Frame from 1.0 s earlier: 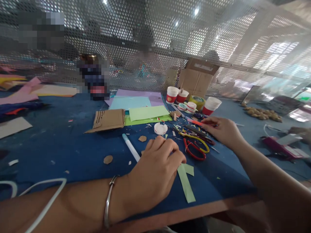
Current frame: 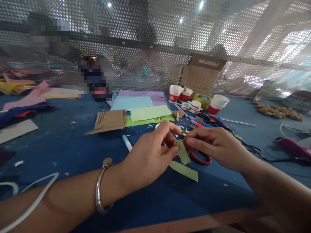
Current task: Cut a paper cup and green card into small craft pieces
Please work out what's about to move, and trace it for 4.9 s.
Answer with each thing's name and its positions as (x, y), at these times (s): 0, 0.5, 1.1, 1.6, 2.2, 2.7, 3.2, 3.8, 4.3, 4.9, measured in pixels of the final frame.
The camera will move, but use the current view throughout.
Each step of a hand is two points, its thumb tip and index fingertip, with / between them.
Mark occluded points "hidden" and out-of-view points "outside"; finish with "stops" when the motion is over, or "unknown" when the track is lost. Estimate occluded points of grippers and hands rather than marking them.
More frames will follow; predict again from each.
light green card strip with drawing: (183, 153) (184, 166) stops
small brown cardboard square: hidden (163, 150) (165, 150) (169, 145) (177, 139) (174, 134) (151, 118) (161, 122) (163, 125) (168, 137)
left hand: (178, 148)/(180, 138) (165, 147)/(165, 146) (161, 152)/(162, 147) (168, 143)/(169, 143) (178, 143)/(178, 138) (176, 135)/(172, 137) (155, 116)/(152, 118) (163, 123)/(161, 122) (163, 125)/(162, 125) (167, 134)/(166, 131)
right hand: (185, 140)/(184, 148) (179, 155)/(182, 161) (179, 150)/(179, 155) (180, 147)/(179, 151) (180, 141)/(182, 146) (184, 136)/(185, 144) (211, 112)/(210, 114) (220, 121)/(220, 122) (215, 123)/(217, 123) (215, 122)/(218, 123)

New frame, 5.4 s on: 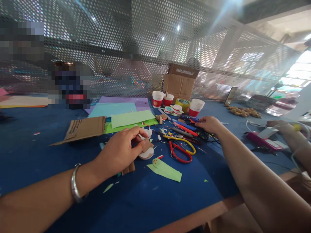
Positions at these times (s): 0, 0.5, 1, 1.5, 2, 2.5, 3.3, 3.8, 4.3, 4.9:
small brown cardboard square: (146, 145) (145, 149) (146, 149) (143, 151) stops
white cup base with red pattern: (177, 108) (177, 108) (177, 108) (174, 106) (139, 120) (134, 117) (136, 117) (139, 119) (137, 118) (141, 121)
left hand: (149, 142)/(147, 139) (148, 144)/(147, 145) (145, 144)/(146, 145) (144, 138)/(145, 136) (142, 119)/(144, 122) (138, 116)/(140, 119) (138, 118)/(141, 121) (140, 119)/(143, 121) (137, 119)/(142, 120) (140, 121)/(146, 122)
right hand: (195, 124)/(198, 124) (197, 120)/(197, 121) (176, 109)/(181, 106) (171, 108)/(176, 103) (144, 132)/(145, 115) (147, 121)/(150, 122) (150, 123)/(154, 127) (150, 124)/(153, 128) (153, 119)/(156, 125) (152, 119)/(154, 126)

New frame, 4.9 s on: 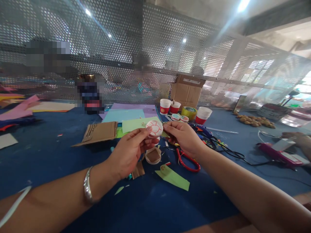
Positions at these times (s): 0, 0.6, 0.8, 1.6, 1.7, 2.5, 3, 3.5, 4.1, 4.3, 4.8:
right hand: (162, 126)/(164, 132) (161, 126)/(164, 133) (161, 126)/(165, 134) (162, 127)/(164, 134) (161, 128)/(164, 134) (161, 132)/(164, 137) stops

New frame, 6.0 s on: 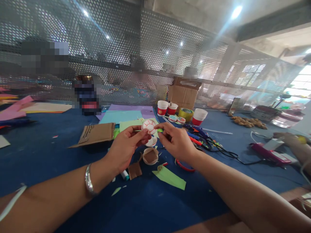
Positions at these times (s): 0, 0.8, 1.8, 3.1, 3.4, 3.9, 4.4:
left hand: (149, 128)/(147, 127) (140, 124)/(143, 126) (144, 128)/(147, 129) (149, 130)/(149, 128) (146, 127)/(147, 127) (147, 128)/(148, 128) (149, 131)/(150, 130)
right hand: (160, 134)/(155, 129) (182, 122)/(183, 121) (181, 129)/(183, 127) (160, 138)/(161, 144) (160, 133)/(162, 139) (164, 127)/(161, 128) (160, 128)/(161, 131)

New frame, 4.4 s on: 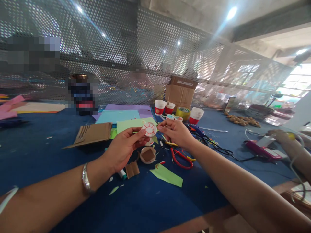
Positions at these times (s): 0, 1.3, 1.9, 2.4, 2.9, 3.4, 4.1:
right hand: (158, 127)/(158, 130) (160, 127)/(162, 132) (173, 117)/(174, 114) (171, 118)/(172, 114) (166, 115)/(167, 109) (167, 122)/(168, 114) (171, 113)/(172, 109)

